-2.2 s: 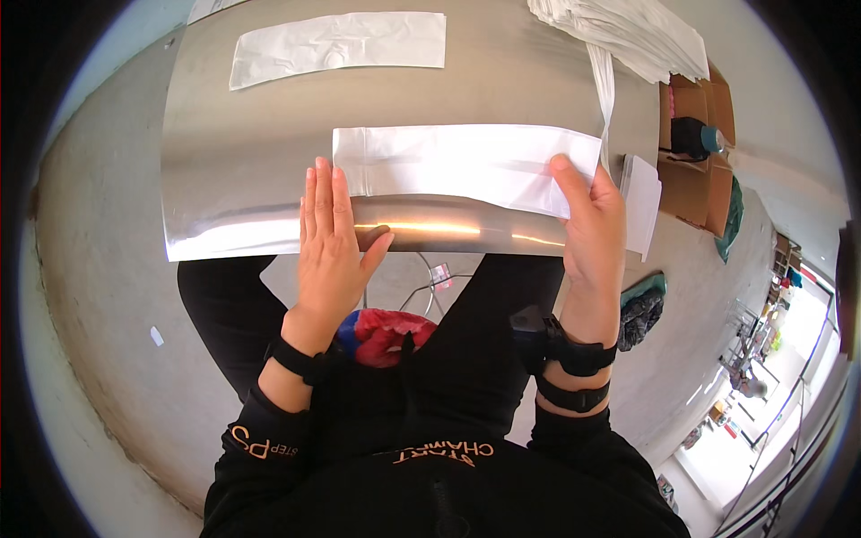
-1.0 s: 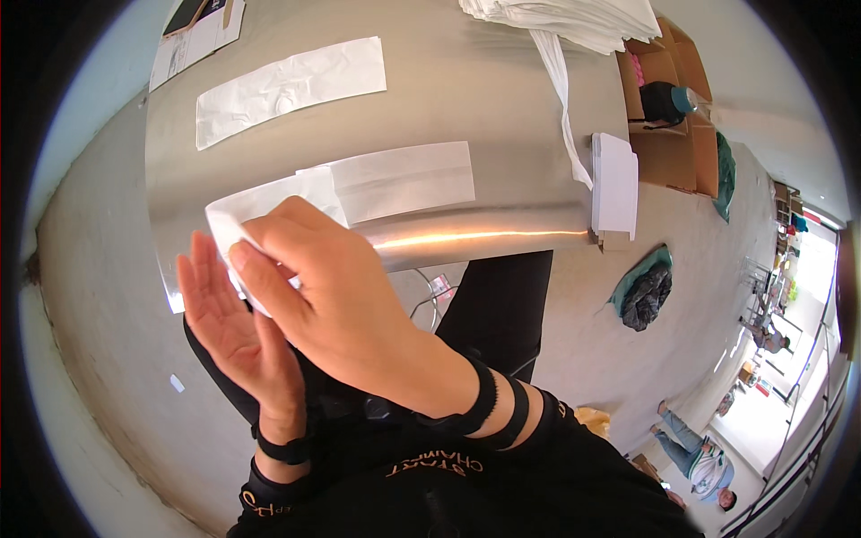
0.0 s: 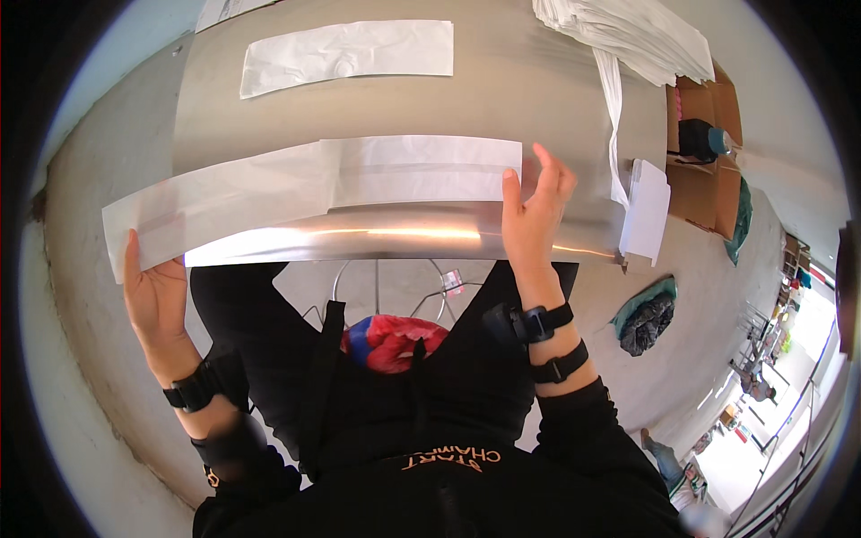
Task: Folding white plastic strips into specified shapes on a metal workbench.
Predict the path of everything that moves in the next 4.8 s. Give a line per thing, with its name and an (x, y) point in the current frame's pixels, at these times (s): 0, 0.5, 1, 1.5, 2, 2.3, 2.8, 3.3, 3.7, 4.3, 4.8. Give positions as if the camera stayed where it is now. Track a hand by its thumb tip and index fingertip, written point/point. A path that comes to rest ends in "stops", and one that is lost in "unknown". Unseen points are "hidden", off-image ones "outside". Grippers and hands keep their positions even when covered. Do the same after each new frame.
long white plastic strip: (330, 175) (329, 172) (341, 170) (339, 172) (335, 173) (338, 171) (339, 170) (337, 170) (343, 173) (375, 165) (418, 177)
left hand: (130, 236)/(143, 204) (168, 215)/(179, 195) (178, 205)/(188, 190) stops

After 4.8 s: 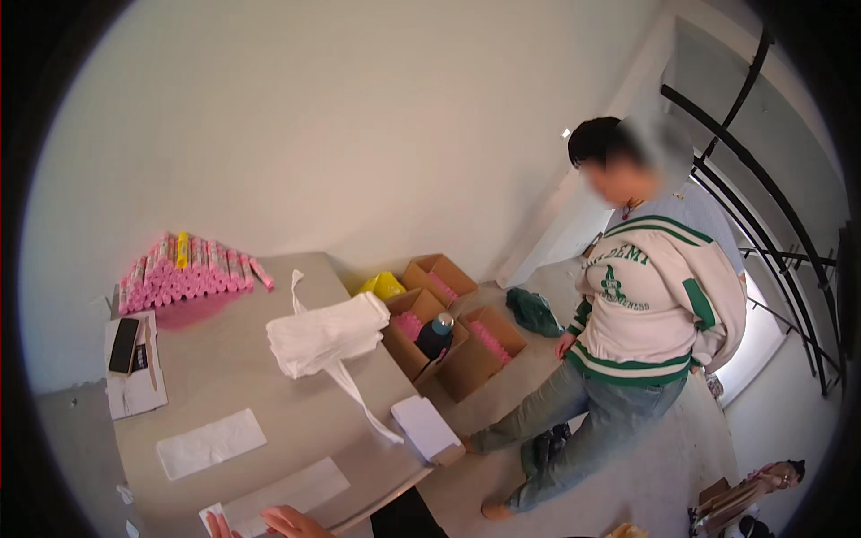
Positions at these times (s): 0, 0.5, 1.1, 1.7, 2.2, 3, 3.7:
long white plastic strip: (280, 498) (260, 500) (253, 514) (248, 510) (252, 509) (256, 508) (258, 507)
left hand: (233, 533)/(214, 515) outside/(259, 511) outside outside/(228, 529) outside/(229, 534) outside/(227, 536) outside/(228, 534)
right hand: (270, 520)/(272, 525) (256, 512)/(262, 515) (251, 510)/(253, 511) (248, 505)/(252, 488) (256, 501)/(259, 485) (255, 501)/(259, 484) (266, 497)/(266, 477)

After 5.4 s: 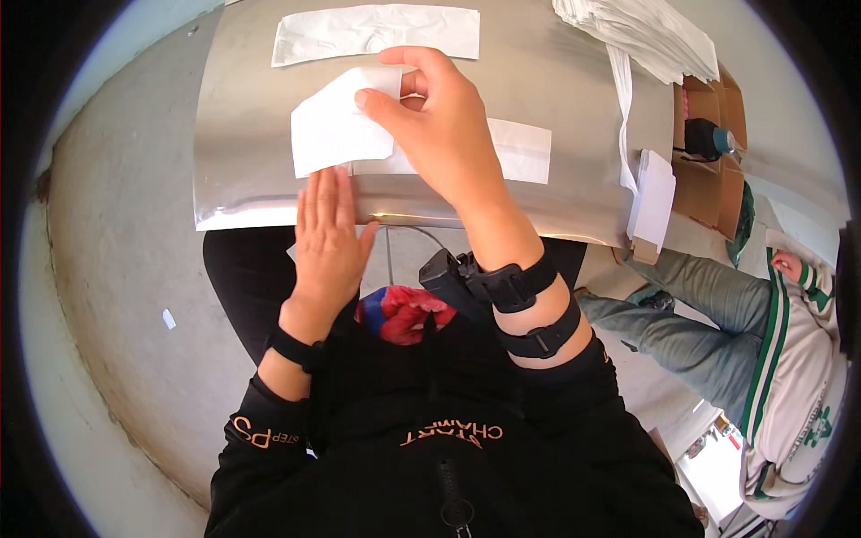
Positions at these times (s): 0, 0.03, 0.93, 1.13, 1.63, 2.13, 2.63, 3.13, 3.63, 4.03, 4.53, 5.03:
long white plastic strip: (366, 134) (366, 134) (419, 127) (448, 131) (480, 147) (477, 152) (478, 153) (465, 152) (486, 161) (498, 161) (517, 152) (521, 145)
left hand: (372, 222)/(342, 168) (379, 226)/(352, 169) (415, 222)/(396, 173) (413, 225)/(393, 179) (417, 233)/(407, 186) (378, 213)/(357, 182) (381, 178)/(358, 166) (367, 158)/(350, 145) (375, 169)/(363, 147) (403, 158)/(400, 139) (425, 161)/(428, 136) (435, 164)/(438, 152)
right hand: (364, 99)/(387, 64) (364, 98)/(386, 63) (478, 99)/(493, 64) (536, 110)/(546, 68) (603, 146)/(604, 107) (585, 154)/(588, 123) (602, 153)/(592, 123) (559, 170)/(564, 146) (599, 175)/(594, 147) (613, 181)/(606, 155) (628, 168)/(617, 139) (634, 158)/(626, 128)

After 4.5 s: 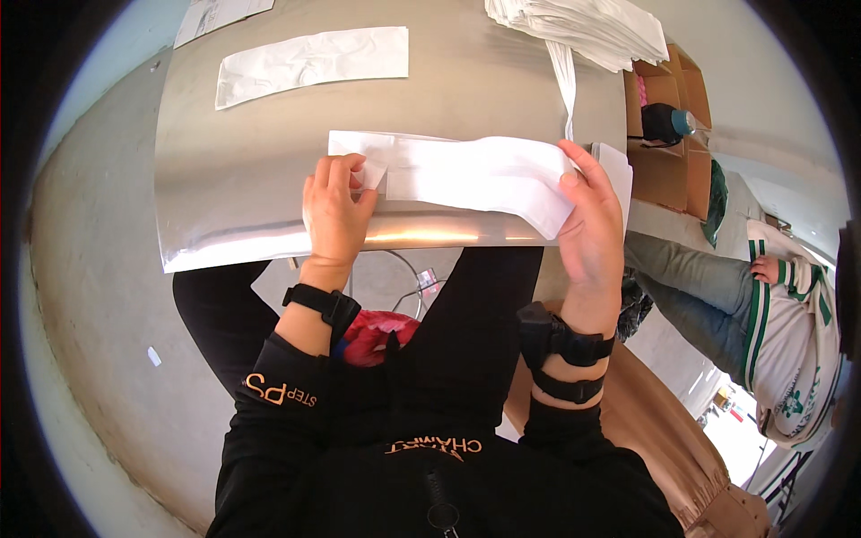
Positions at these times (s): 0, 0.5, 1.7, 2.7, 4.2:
long white plastic strip: (451, 172) (452, 166) (448, 175) (448, 181) (325, 188)
left hand: (364, 189)/(363, 165) (373, 191)/(374, 180) (381, 215)/(358, 159) (425, 299)/(427, 246) (185, 310)/(132, 262)
right hand: (568, 177)/(558, 144) (572, 166)/(564, 133) (557, 178)/(547, 135) (539, 195)/(539, 145) (230, 272)/(242, 163)

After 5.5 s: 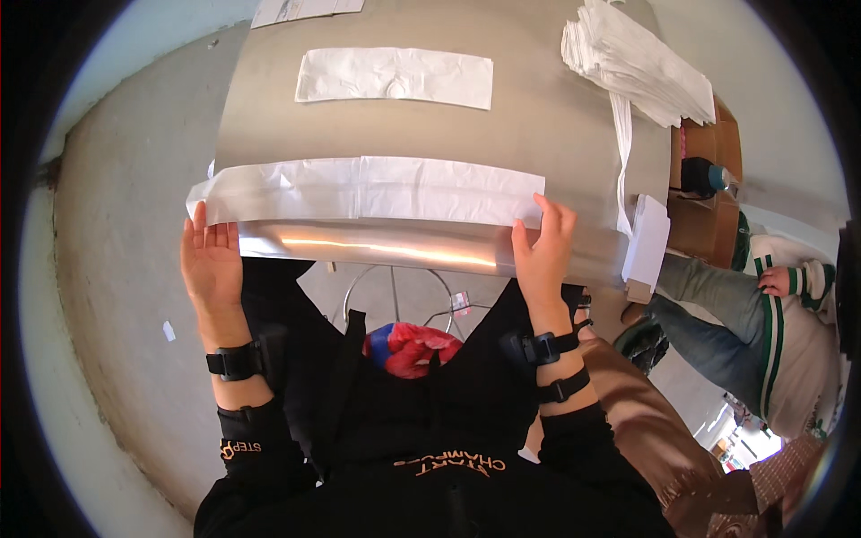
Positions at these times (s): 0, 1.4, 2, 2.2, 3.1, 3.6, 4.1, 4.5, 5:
left hand: (185, 222)/(204, 202) (261, 293)/(252, 274) (250, 301)/(276, 286) (244, 303)/(269, 284) (248, 304)/(277, 280) stops
right hand: (520, 225)/(538, 197) (528, 243)/(534, 213) (551, 280)/(542, 273) (553, 274)/(544, 267) unknown

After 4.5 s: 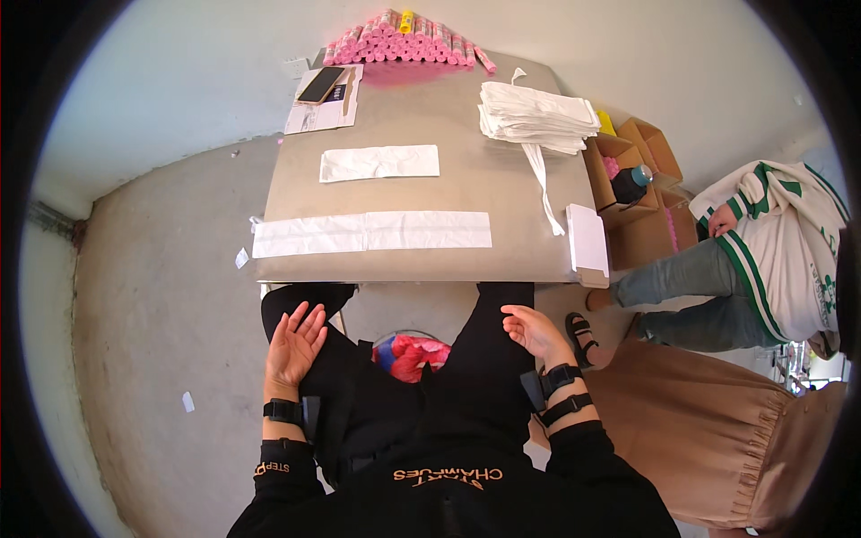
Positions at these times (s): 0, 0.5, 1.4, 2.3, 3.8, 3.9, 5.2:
right hand: (514, 308)/(504, 310) (515, 305)/(503, 306) (455, 248)/(457, 235) (414, 251)/(417, 232) (482, 241)/(493, 234) stops

